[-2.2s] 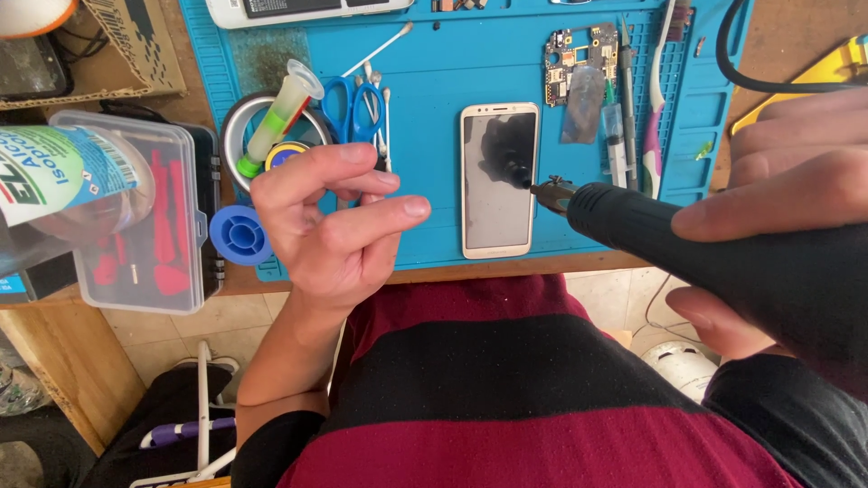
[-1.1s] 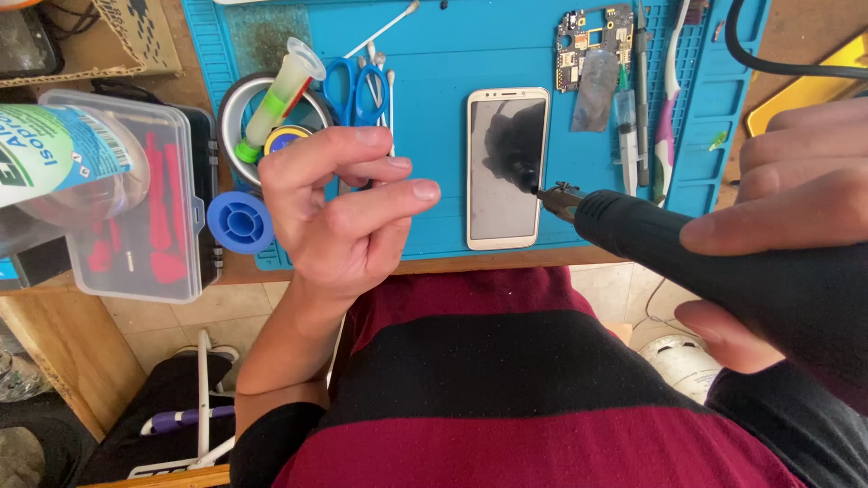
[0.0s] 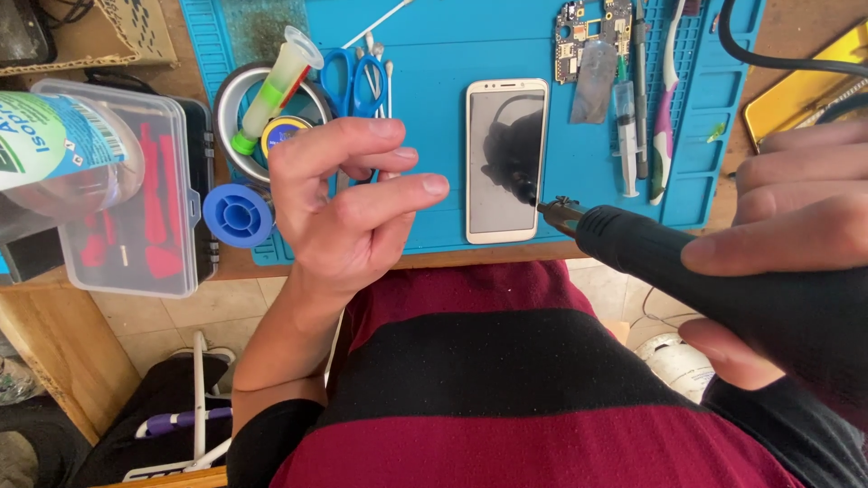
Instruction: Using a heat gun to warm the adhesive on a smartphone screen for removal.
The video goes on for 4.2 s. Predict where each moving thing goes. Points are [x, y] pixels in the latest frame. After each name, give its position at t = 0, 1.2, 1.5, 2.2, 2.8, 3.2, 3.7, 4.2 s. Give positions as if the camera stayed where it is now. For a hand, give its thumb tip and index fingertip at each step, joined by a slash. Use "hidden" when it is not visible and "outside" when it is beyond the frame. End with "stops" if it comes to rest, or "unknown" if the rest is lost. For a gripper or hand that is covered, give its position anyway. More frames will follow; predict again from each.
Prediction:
black heat gun: [732, 290] [722, 321] [717, 326] [695, 331] [682, 332] [671, 333] [660, 334] [645, 333]
right hand: [678, 342]/[688, 240] [673, 368]/[674, 271] [666, 369]/[670, 276] [654, 380]/[649, 288] [645, 383]/[628, 287] [637, 378]/[621, 290] [622, 375]/[610, 290] [607, 378]/[595, 290]

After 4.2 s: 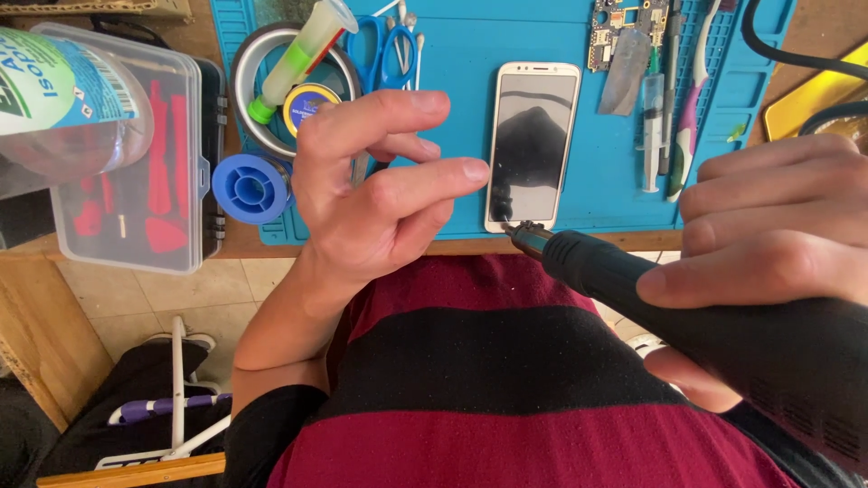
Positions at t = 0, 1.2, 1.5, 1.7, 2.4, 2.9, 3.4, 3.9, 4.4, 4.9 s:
black heat gun: [694, 323] [671, 319] [670, 315] [670, 308] [679, 295] [690, 281] [691, 268] [697, 249] [699, 226] [701, 203]
left hand: [440, 150]/[475, 170] [417, 145]/[488, 181] [419, 147]/[488, 180] [420, 148]/[487, 180] [428, 142]/[460, 181] [422, 136]/[459, 178] [432, 133]/[463, 183] [427, 152]/[456, 180] [415, 151]/[455, 184] [418, 158]/[458, 186]
right hand: [650, 368]/[642, 277] [624, 361]/[616, 275] [625, 358]/[617, 267] [629, 356]/[620, 264] [637, 351]/[629, 245] [644, 340]/[640, 238] [650, 330]/[646, 222] [659, 323]/[655, 203] [659, 296]/[655, 178] [680, 287]/[657, 162]

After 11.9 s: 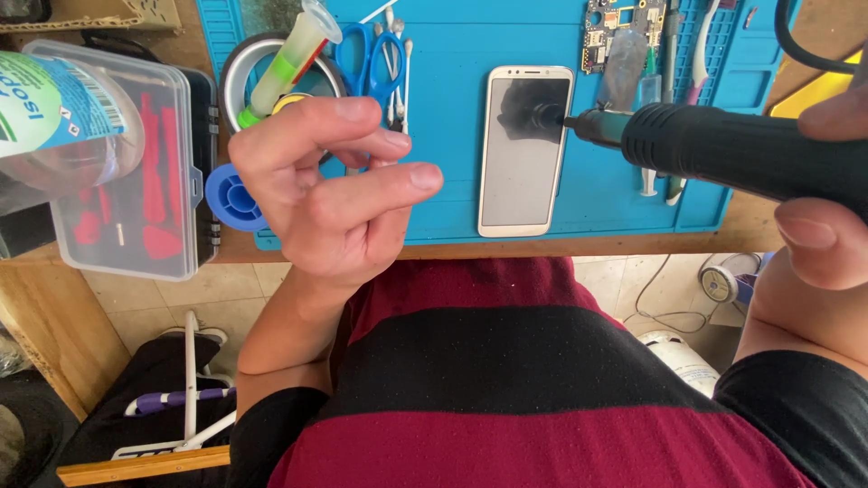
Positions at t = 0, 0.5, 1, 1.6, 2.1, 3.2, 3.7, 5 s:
black heat gun: hidden hidden [748, 213] [744, 240] [743, 261] [741, 292] [739, 303] [715, 320]
left hand: [398, 140]/[425, 182] [404, 131]/[436, 188] [403, 139]/[434, 181] [397, 142]/[437, 178] [409, 135]/[444, 176] [422, 136]/[448, 175] [443, 168]/[444, 171] [402, 151]/[440, 173]

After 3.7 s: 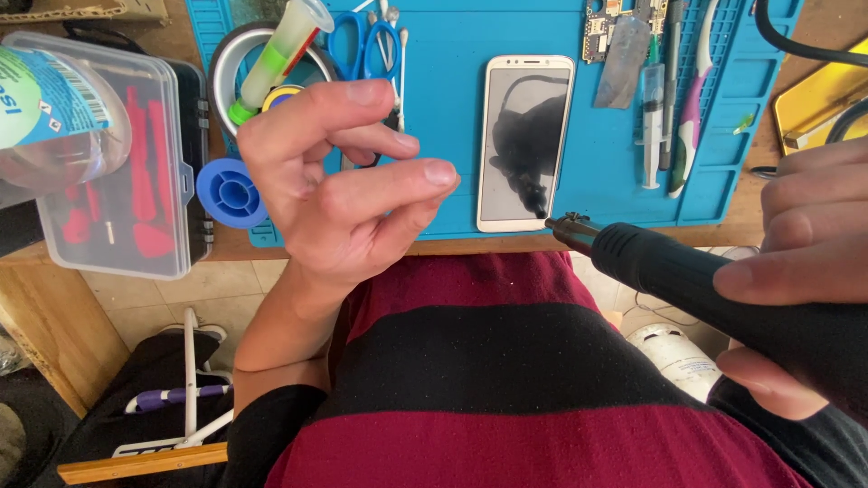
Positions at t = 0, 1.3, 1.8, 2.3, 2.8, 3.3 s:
black heat gun: [735, 301] [710, 320] [690, 323] [675, 318] [673, 306] [689, 277]
left hand: [435, 168]/[436, 171] [394, 150]/[432, 173] [398, 135]/[445, 191] [411, 142]/[441, 196] [380, 158]/[438, 207] [428, 180]/[434, 206]
right hand: [726, 379]/[726, 278] [671, 375]/[666, 277] [658, 379]/[649, 282] [647, 378]/[637, 279] [644, 369]/[634, 266] [675, 372]/[654, 246]

